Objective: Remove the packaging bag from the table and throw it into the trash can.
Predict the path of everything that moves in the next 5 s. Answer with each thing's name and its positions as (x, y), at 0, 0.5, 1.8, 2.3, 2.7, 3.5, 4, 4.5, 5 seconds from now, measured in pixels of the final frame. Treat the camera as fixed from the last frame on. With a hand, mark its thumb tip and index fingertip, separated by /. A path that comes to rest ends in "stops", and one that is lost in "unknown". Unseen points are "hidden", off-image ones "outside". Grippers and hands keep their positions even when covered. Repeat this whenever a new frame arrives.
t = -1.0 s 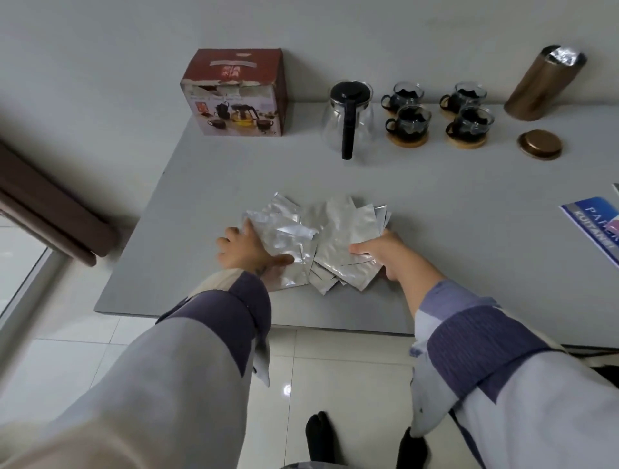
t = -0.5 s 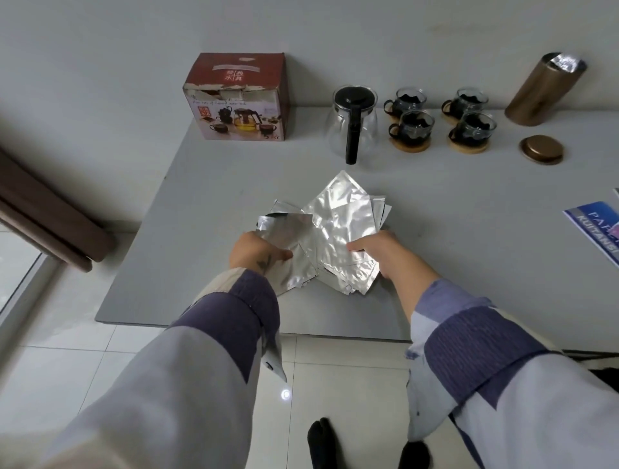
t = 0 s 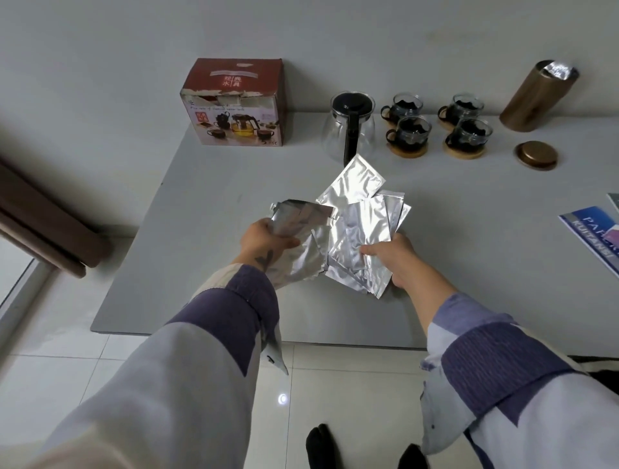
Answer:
pile of silver foil bags: (334, 237) (335, 230) (318, 225) (329, 230) (487, 241) outside outside outside outside
left hand: (299, 242)/(285, 233) (307, 235)/(289, 208) (302, 235)/(282, 224) (314, 237)/(290, 223) (453, 235)/(425, 211) outside outside outside outside
right hand: (360, 249)/(383, 236) (349, 243)/(373, 222) (325, 215)/(339, 194) (338, 232)/(364, 211) (481, 243)/(496, 230) outside outside outside outside

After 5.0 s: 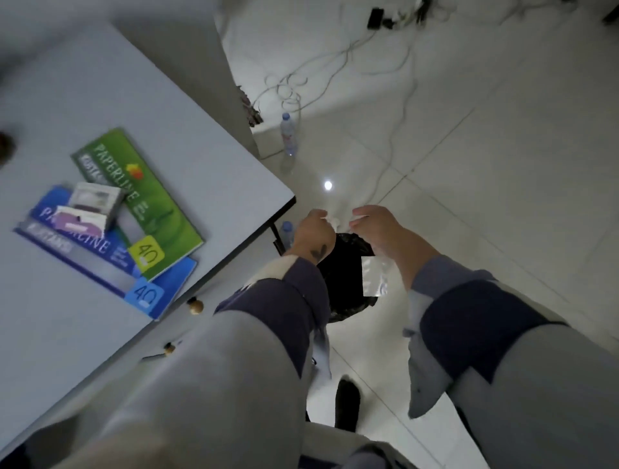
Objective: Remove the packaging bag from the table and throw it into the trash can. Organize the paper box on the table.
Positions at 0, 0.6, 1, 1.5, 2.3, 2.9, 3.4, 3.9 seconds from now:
blue Paperline receipt book: (102, 256) (102, 256) (108, 256) (120, 252) (97, 229) (61, 107) (130, 150) (129, 155)
green Paperline receipt book: (140, 203) (140, 203) (128, 216) (148, 208) (118, 174) (86, 80) (88, 100) (89, 103)
small purple and white packet: (89, 209) (89, 209) (81, 212) (117, 168) (88, 125) (50, 40) (51, 64) (38, 51)
left hand: (324, 226)/(324, 213) (68, 242)/(67, 229) (56, 239)/(6, 229) (61, 242)/(1, 223) (21, 171)/outside outside (19, 60)/(27, 61) (18, 59)/(21, 52)
right hand: (353, 227)/(351, 215) (152, 209)/(151, 196) (60, 224)/(91, 184) (104, 161)/(137, 148) (68, 116)/(80, 107) (33, 26)/(37, 21) (39, 54)/(53, 53) (26, 41)/(52, 48)

